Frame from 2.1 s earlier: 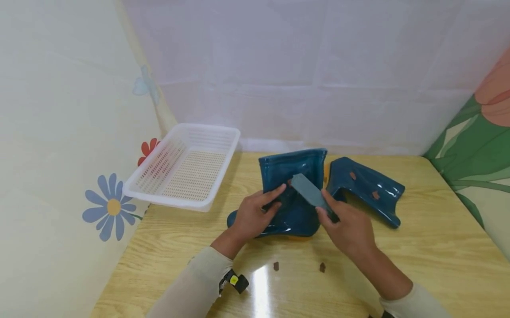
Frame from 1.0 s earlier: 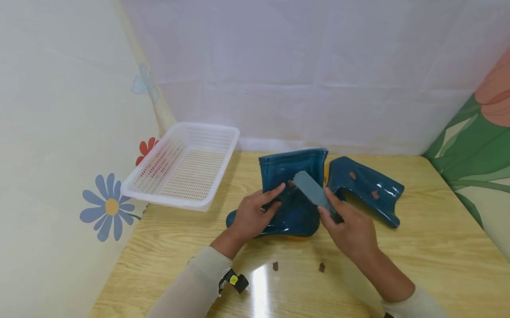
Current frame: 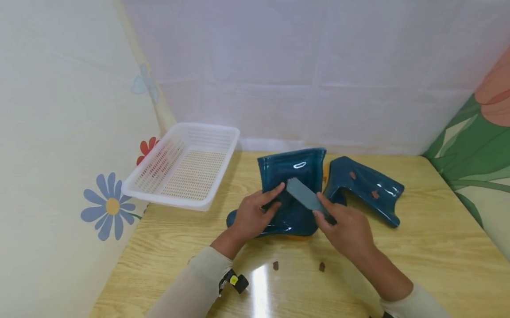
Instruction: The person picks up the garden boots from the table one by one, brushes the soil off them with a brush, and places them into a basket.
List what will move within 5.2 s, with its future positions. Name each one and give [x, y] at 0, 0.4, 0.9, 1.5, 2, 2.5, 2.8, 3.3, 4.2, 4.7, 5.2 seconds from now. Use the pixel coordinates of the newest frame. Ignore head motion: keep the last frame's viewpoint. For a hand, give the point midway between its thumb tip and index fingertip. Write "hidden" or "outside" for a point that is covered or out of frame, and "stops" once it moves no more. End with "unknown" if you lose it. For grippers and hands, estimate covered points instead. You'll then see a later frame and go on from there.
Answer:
blue-grey scrubbing brush: [308, 198] [312, 192] [313, 198] [313, 199] [314, 198] [314, 193] [314, 201] [311, 197] [312, 201] [317, 197] [320, 199]
right hand: [309, 204] [313, 200] [312, 203] [314, 205] [314, 204] [316, 201] [314, 207] [312, 203] [312, 208] [317, 206] [319, 207]

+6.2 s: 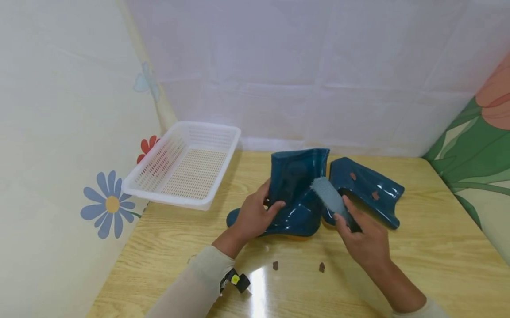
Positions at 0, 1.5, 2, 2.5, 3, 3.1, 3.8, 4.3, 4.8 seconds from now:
dark teal rubber boot: [292, 195] [286, 207] [285, 206] [278, 204] [277, 198] [277, 198] [277, 193] [280, 182] [288, 182]
blue-grey scrubbing brush: [333, 201] [339, 207] [338, 208] [339, 208] [340, 206] [341, 206] [344, 206] stops
left hand: [272, 188] [279, 224] [271, 219] [261, 214] [301, 210] [303, 210] [298, 205] [290, 190] [272, 188]
right hand: [333, 207] [337, 212] [337, 213] [338, 215] [340, 212] [340, 212] [343, 212] stops

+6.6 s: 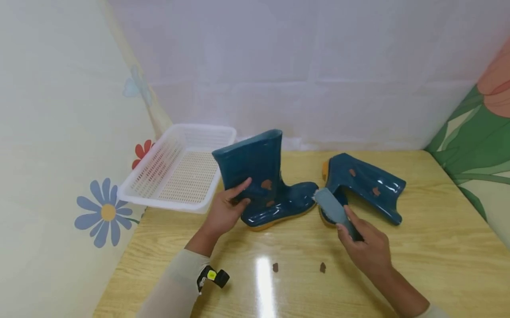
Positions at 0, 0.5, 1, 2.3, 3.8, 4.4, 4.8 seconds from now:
blue-grey scrubbing brush: [335, 211] [302, 215] [295, 213] [293, 214] [291, 217] [291, 217] [292, 213]
right hand: [333, 217] [301, 219] [293, 218] stops

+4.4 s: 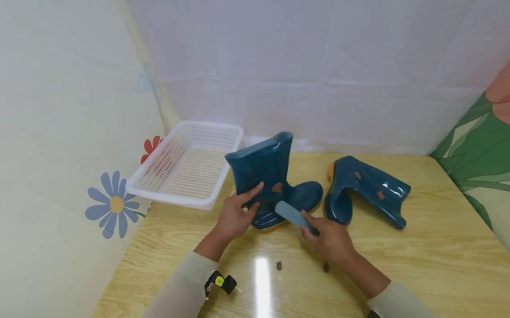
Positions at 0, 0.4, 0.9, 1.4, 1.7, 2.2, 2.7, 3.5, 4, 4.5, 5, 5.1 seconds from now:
blue-grey scrubbing brush: [295, 216] [297, 213] [298, 215] [299, 219] [296, 218] [300, 215] [304, 218] [305, 215] [299, 216] [308, 218] [303, 218] [306, 221]
right hand: [294, 220] [295, 219] [296, 220] [297, 222] [295, 221] [298, 220] [301, 223] [304, 220] [298, 221] [305, 223] stops

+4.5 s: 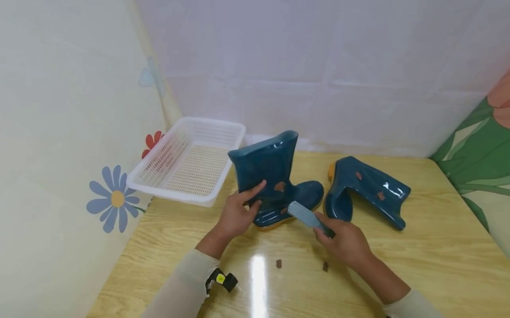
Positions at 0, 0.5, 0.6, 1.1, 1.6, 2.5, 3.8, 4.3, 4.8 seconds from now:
blue-grey scrubbing brush: [308, 217] [304, 217] [307, 220] [305, 217] [314, 220] [305, 198] stops
right hand: [306, 222] [302, 222] [305, 224] [303, 221] [312, 224] [304, 203] [303, 206] stops

